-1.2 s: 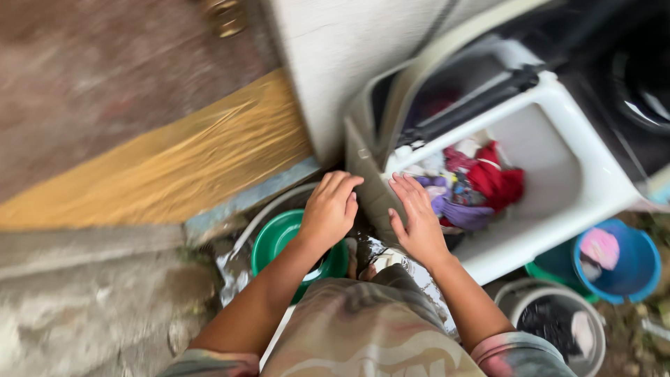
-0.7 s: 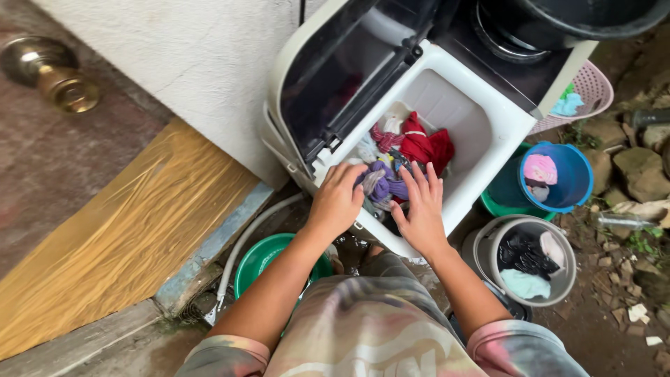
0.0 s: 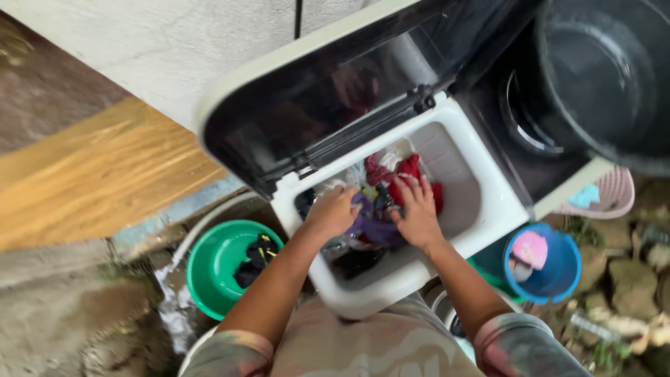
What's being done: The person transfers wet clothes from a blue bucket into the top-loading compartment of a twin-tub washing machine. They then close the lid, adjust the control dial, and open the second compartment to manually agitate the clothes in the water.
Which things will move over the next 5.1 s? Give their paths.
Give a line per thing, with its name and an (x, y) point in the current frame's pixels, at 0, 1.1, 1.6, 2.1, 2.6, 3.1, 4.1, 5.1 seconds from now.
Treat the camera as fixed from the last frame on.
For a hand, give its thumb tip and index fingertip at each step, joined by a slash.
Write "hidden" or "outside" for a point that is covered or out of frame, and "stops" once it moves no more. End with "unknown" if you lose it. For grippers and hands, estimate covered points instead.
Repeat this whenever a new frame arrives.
red garment with white drawstring: (417, 186) (419, 199) (414, 186) (440, 193) (464, 133) (488, 137) (432, 174) (441, 171)
left hand: (355, 209)/(353, 193) (357, 229)/(346, 209) (373, 229)/(363, 208) (407, 195)/(381, 162) (447, 185)/(395, 170) (428, 169)/(415, 166) (383, 199)/(376, 185) (436, 202)/(426, 196)
right hand: (391, 211)/(397, 177) (415, 192)/(415, 185) (424, 177)/(446, 172) (451, 148)/(478, 137) (521, 78)/(565, 48) (551, 65)/(590, 45) (460, 175)/(455, 164) (445, 209)/(424, 176)

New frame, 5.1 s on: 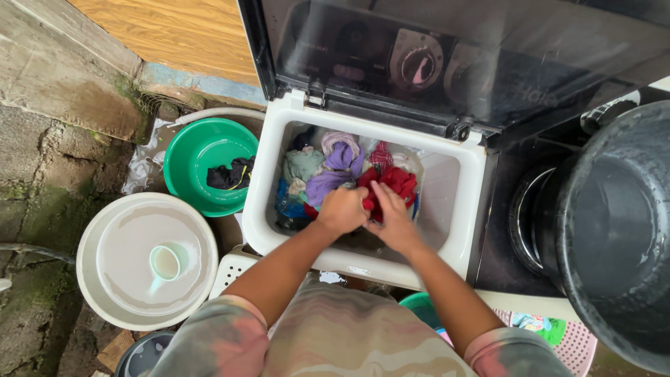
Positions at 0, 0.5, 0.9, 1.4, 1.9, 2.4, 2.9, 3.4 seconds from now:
red garment with white drawstring: (387, 190) (381, 214) (386, 213) (389, 221) (354, 234) stops
left hand: (365, 212)/(363, 202) (362, 215)/(356, 197) (353, 192)/(355, 191) (349, 211)/(345, 194) (306, 183)/(306, 154) (275, 152)/(274, 109) (266, 135)/(264, 87) (256, 129)/(253, 77)
right hand: (367, 225)/(375, 185) (380, 213)/(382, 203) (396, 211)/(398, 198) (387, 209)/(388, 195) (379, 184)/(379, 156) (385, 164)/(399, 114) (378, 147)/(397, 100) (385, 137)/(411, 91)

